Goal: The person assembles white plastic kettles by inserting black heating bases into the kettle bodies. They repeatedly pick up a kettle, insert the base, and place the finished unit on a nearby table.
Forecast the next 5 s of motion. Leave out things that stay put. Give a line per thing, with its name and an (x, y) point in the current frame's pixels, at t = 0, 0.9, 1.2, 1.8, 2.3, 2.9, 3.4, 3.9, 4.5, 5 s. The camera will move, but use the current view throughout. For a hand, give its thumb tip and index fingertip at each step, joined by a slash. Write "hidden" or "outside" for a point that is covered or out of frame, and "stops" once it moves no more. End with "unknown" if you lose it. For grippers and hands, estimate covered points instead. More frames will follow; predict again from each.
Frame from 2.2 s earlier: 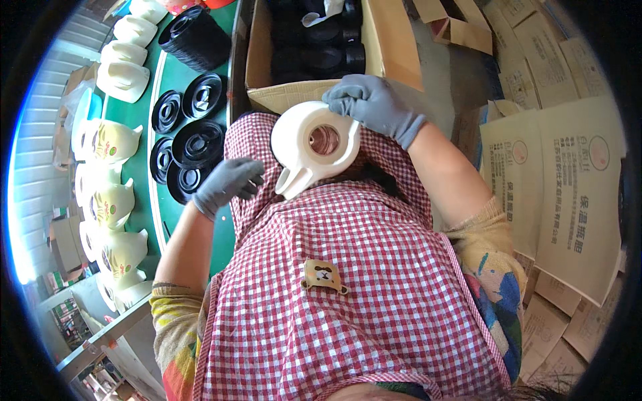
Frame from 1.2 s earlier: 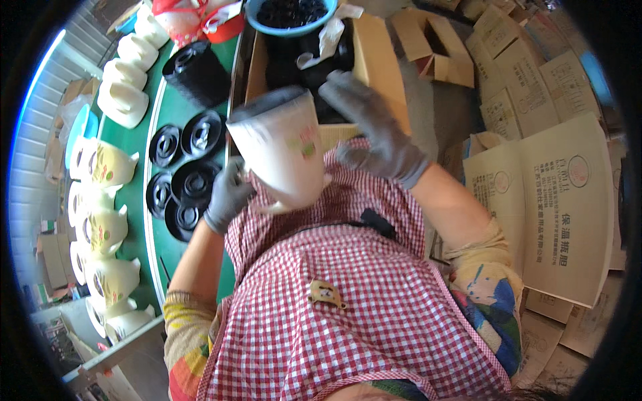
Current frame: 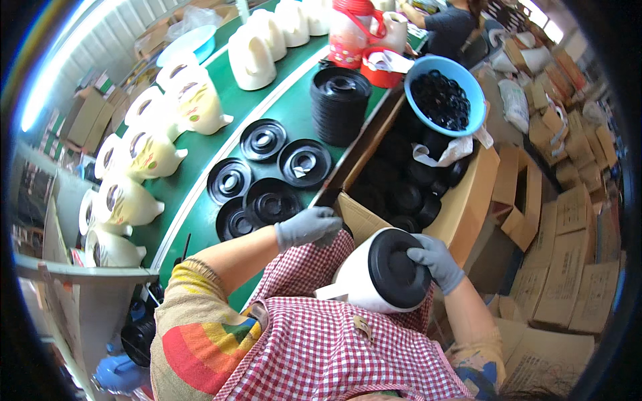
white plastic kettle: (379, 273) (259, 70) (263, 65) (256, 58) stops
white plastic kettle: (199, 103) (199, 103) (199, 103) (199, 103) (193, 97) (333, 254) (297, 267) hidden hidden hidden
left hand: (344, 222)/(343, 230) (254, 86)/(252, 83) (264, 65)/(260, 69) (253, 66)/(235, 59) (195, 113)/(189, 102) (291, 300)/(293, 279) unknown
right hand: (410, 253)/(399, 242) (357, 239)/(355, 221) (379, 252)/(379, 237) (381, 259)/(381, 247) (356, 240)/(356, 220) (386, 251)/(372, 221) (367, 282)/(346, 247) (293, 200)/(294, 171) (355, 77)/(382, 68) (378, 79)/(382, 86)

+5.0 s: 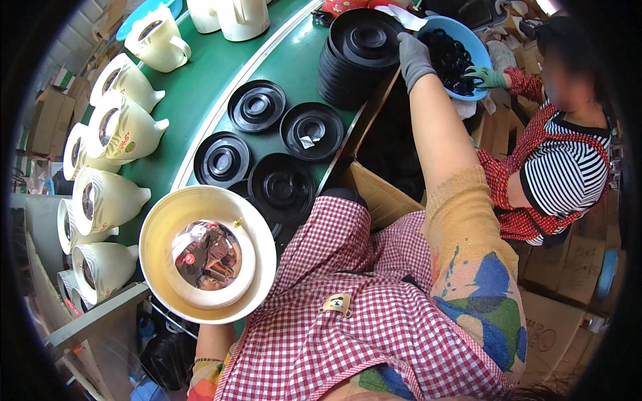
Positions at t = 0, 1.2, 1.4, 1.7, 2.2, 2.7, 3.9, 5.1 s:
white plastic kettle: hidden hidden hidden (280, 238) (269, 217) (273, 213) (324, 216) (365, 222)
round black kettle base: (366, 38) (353, 229) (347, 227) (345, 233) (325, 224) (327, 221) (376, 223) (414, 238)
right hand: (398, 35)/(399, 42) (385, 247)/(368, 225) (373, 251)/(362, 221) (370, 253)/(353, 224) (338, 253)/(346, 221) (338, 247)/(355, 221) (420, 240)/(382, 211) (458, 226)/(459, 218)

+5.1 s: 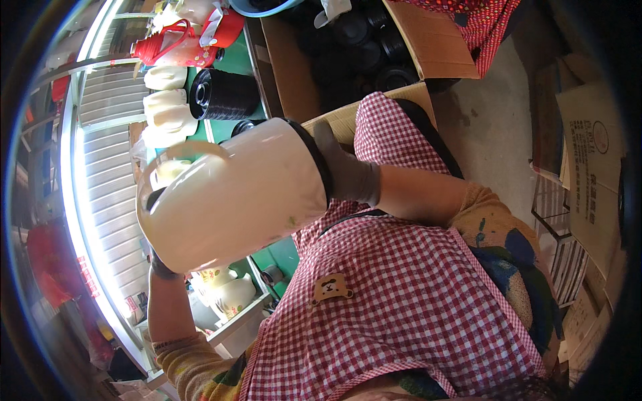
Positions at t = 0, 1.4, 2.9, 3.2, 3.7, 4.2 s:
white plastic kettle: (236, 195) (250, 190) (321, 169) (301, 192) (298, 200) (309, 219)
round black kettle base: (315, 158) (327, 143) hidden hidden hidden (296, 193)
left hand: (178, 205)/(178, 185) (191, 206)/(188, 185) (235, 285)/(206, 242) (269, 265)/(247, 247) (270, 278)/(235, 247) (266, 179)/(276, 146)
right hand: (324, 112)/(276, 126) (316, 115)/(274, 120) (323, 151)/(309, 147) (361, 137)/(340, 141) (363, 116)/(342, 116) (310, 245)/(273, 220)

